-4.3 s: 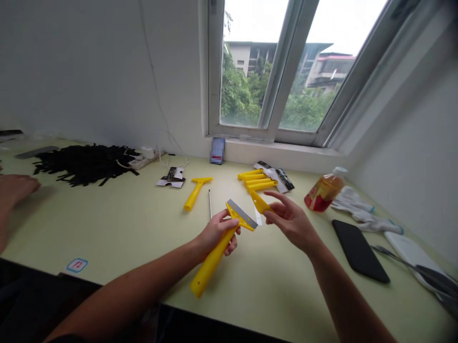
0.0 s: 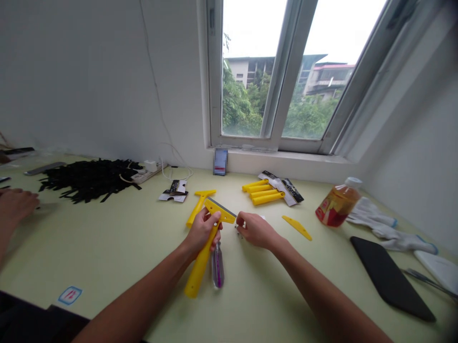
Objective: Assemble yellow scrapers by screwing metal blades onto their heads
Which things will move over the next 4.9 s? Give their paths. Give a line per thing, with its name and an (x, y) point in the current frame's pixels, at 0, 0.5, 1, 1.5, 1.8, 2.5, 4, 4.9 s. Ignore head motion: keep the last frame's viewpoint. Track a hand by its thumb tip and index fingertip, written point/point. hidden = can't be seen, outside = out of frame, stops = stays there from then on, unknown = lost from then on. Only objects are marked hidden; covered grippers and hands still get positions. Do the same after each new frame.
yellow scraper with metal blade: (206, 246) (209, 249) (212, 266) (212, 267) (214, 270) (216, 270) (224, 236) (223, 226)
yellow plastic clamp plate: (219, 212) (224, 216) (228, 220) (229, 223) (237, 230) (239, 232) (241, 230) (235, 218)
left hand: (222, 211)/(219, 215) (226, 214)/(223, 219) (238, 229)/(231, 229) (239, 230)/(234, 231) (241, 233)/(237, 233) (243, 233)/(239, 234) (230, 239)/(238, 217) (228, 228)/(231, 210)
right hand: (240, 228)/(240, 227) (244, 220)/(243, 222) (236, 222)/(234, 226) (230, 220)/(235, 215) (230, 222)/(237, 214) (234, 226)/(232, 210) (238, 218)/(241, 208) (245, 236)/(241, 232)

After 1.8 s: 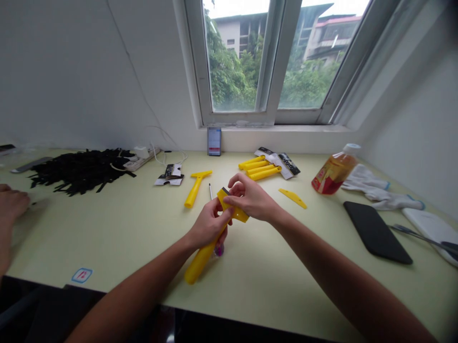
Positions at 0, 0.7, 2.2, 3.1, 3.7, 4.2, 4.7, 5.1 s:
yellow scraper with metal blade: (211, 242) (212, 242) (220, 211) (218, 203) (206, 211) (216, 226) (213, 225) (209, 224)
yellow plastic clamp plate: (231, 205) (233, 206) (236, 204) (230, 194) (218, 187) (224, 192) (220, 188) (219, 187)
left hand: (236, 206)/(232, 207) (237, 206)/(234, 208) (227, 213)/(232, 193) (223, 204)/(225, 186) (224, 196)/(219, 182) (230, 204)/(227, 210) (225, 201)/(224, 212) (223, 197)/(221, 202)
right hand: (224, 198)/(231, 190) (229, 201)/(226, 186) (232, 193)/(235, 183) (242, 209)/(238, 207) (246, 204)/(240, 200) (239, 192)/(239, 191) (234, 187)/(236, 184) (230, 186)/(233, 177)

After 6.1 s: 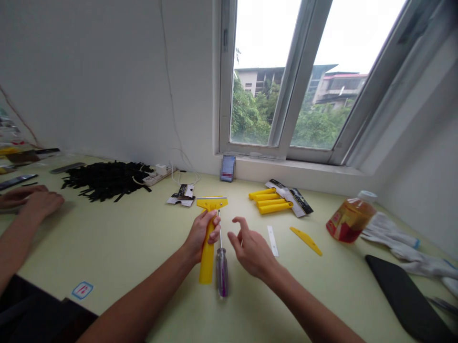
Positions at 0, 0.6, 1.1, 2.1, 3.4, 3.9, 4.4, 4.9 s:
purple-handled screwdriver: (221, 261) (241, 225) (300, 213) (285, 209) (283, 211) (284, 210) (281, 211) (271, 210)
right hand: (231, 232)/(232, 222) (247, 232)/(244, 223) (318, 203)/(319, 205) (301, 210)/(303, 198) (294, 211)/(299, 200) (298, 205)/(302, 198) (297, 206)/(301, 201) (289, 206)/(286, 203)

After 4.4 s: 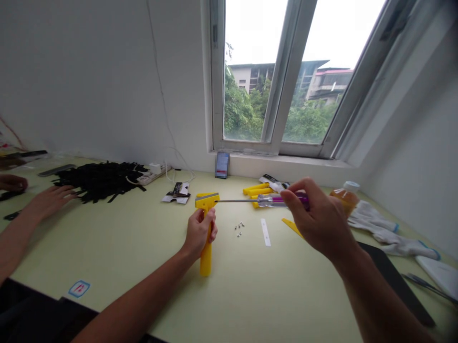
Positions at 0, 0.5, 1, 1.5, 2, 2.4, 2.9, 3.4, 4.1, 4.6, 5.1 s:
yellow scraper with metal blade: (207, 234) (203, 230) (205, 230) (206, 233) (202, 224) (206, 228) (215, 236) (215, 237) (214, 239) (220, 247) (220, 250)
yellow plastic clamp plate: (207, 201) (203, 199) (205, 200) (207, 201) (205, 197) (208, 198) (223, 206) (221, 206) (221, 208) (231, 215) (228, 217)
purple-handled screwdriver: (266, 200) (258, 200) (259, 197) (263, 199) (261, 204) (221, 242) (225, 258) stops
left hand: (214, 207)/(212, 217) (211, 205)/(208, 213) (214, 207)/(210, 217) (216, 209)/(212, 217) (203, 205)/(204, 207) (211, 206)/(205, 201) (221, 217)/(215, 217) (221, 215)/(215, 218) (223, 215)/(216, 219) (231, 225)/(225, 226) (232, 224)/(225, 225)
right hand: (282, 196)/(286, 192) (276, 197)/(274, 194) (275, 196)/(277, 193) (273, 198)/(278, 191) (266, 197)/(267, 192) (217, 254)/(225, 246) (244, 224)/(241, 224) (248, 222)/(242, 222) (241, 236)/(235, 233) (242, 212)/(238, 209) (238, 218)/(233, 215)

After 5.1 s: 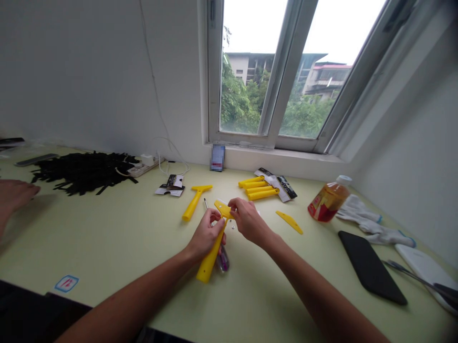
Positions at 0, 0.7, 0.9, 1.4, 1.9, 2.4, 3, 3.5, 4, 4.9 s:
yellow scraper with metal blade: (215, 242) (214, 241) (213, 239) (211, 232) (214, 237) (214, 237) (209, 236) (211, 238) stops
left hand: (228, 217)/(220, 218) (227, 216)/(220, 216) (226, 215)/(219, 215) (222, 211)/(221, 206) (230, 219)/(232, 212) (234, 224)/(232, 214) (224, 213)/(225, 205) (222, 213)/(223, 206) (223, 217)/(226, 210) (225, 219)/(228, 211)
right hand: (233, 211)/(229, 208) (238, 205)/(233, 205) (240, 203)/(236, 203) (246, 208)/(242, 208) (241, 220)/(238, 220) (246, 224)/(240, 221) (254, 222)/(245, 228) (237, 207)/(235, 208) (232, 209)/(232, 210) (235, 208)/(236, 204)

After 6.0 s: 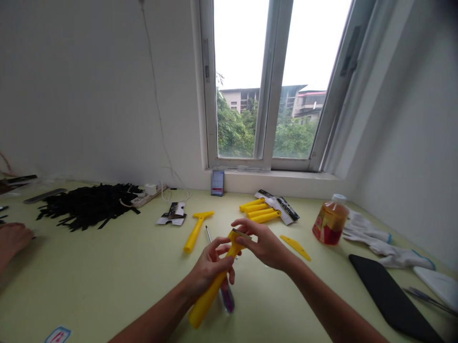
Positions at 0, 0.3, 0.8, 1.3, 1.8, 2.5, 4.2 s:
yellow scraper with metal blade: (217, 278) (219, 277) (200, 248) (200, 246) (202, 252) (204, 253) (206, 257)
yellow plastic clamp plate: (236, 238) (240, 240) (205, 217) (205, 215) (208, 217) (211, 220) (214, 223)
purple-handled screwdriver: (225, 288) (225, 288) (219, 274) (255, 224) (260, 210) (258, 215) (262, 220)
left hand: (234, 256)/(234, 243) (235, 257)/(237, 243) (208, 227)/(202, 218) (206, 225)/(201, 216) (211, 229)/(206, 219) (212, 230)/(208, 220) (214, 234)/(212, 224)
right hand: (237, 239)/(231, 228) (238, 239)/(232, 227) (216, 277)/(226, 244) (260, 217)/(265, 219) (276, 206)/(276, 207) (272, 217)/(271, 211) (273, 222)/(278, 212)

